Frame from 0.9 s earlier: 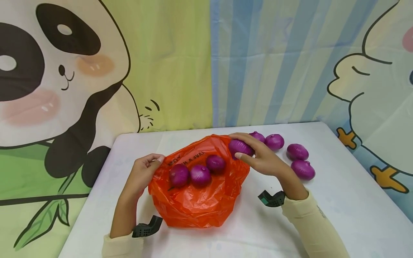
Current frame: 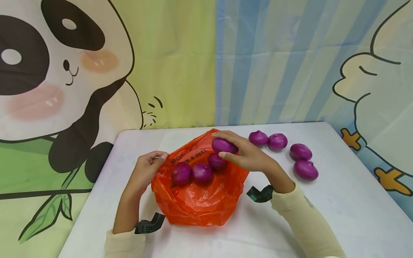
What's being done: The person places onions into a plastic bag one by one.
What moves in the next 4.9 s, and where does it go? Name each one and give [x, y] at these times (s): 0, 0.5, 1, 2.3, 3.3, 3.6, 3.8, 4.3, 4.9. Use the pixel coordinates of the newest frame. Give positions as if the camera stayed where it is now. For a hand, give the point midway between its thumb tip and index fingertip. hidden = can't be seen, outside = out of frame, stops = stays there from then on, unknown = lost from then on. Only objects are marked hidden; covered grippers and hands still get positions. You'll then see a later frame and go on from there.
purple onion: [224, 146] [210, 149] [204, 153] [200, 155] stops
right hand: [214, 147] [201, 149] [195, 154] [198, 156] [221, 151] [234, 152] [243, 152] [257, 155] [272, 159]

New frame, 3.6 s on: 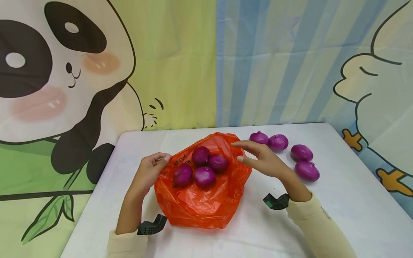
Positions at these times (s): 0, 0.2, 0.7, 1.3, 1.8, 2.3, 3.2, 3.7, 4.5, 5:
purple onion: [307, 171] [307, 171] [307, 171] [307, 171] [307, 171] [307, 171] [306, 169] [306, 168] [301, 165] [294, 161]
right hand: [235, 153] [243, 153] [257, 156] [272, 159] [291, 158] [307, 157] [303, 164] [301, 168] [298, 164] [291, 161]

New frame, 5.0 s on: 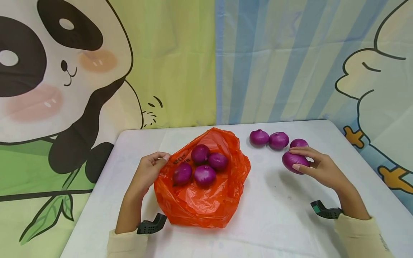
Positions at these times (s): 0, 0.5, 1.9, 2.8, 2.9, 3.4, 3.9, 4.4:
purple onion: [295, 162] [286, 157] [231, 147] [209, 157] [207, 158] [203, 162] [196, 162] [197, 162]
right hand: [292, 160] [282, 156] [228, 147] [202, 155] [200, 157] [194, 160] [196, 161] [206, 158]

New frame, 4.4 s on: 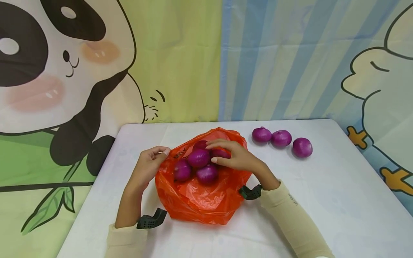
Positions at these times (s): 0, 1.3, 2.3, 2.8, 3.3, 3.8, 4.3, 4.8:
right hand: [208, 155] [263, 145] [306, 138] [307, 140] [304, 143] [304, 145] [302, 145] [300, 148]

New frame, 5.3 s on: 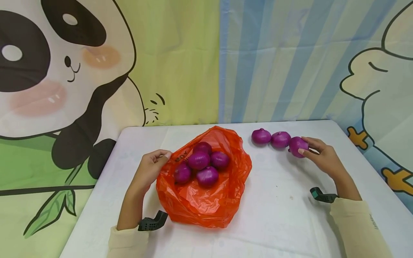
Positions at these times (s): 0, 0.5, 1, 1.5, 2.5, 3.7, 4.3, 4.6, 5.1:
purple onion: [298, 147] [289, 139] [285, 139] [271, 139] [221, 141] [194, 167] [211, 207] stops
right hand: [300, 144] [292, 137] [287, 137] [274, 138] [223, 138] [190, 163] [195, 162] [200, 159] [220, 140]

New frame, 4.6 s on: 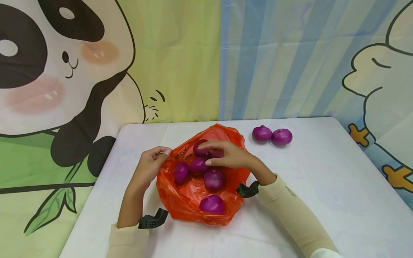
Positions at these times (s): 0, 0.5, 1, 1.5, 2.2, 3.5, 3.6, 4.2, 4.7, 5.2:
purple onion: [262, 133] [262, 133] [262, 133] [262, 133] [262, 133] [250, 129] [249, 129] [242, 116] [235, 113] [217, 125]
right hand: [201, 157] [221, 138] [236, 130] [252, 120] [257, 121] [244, 129] [243, 128] [238, 114] [232, 109] [214, 122]

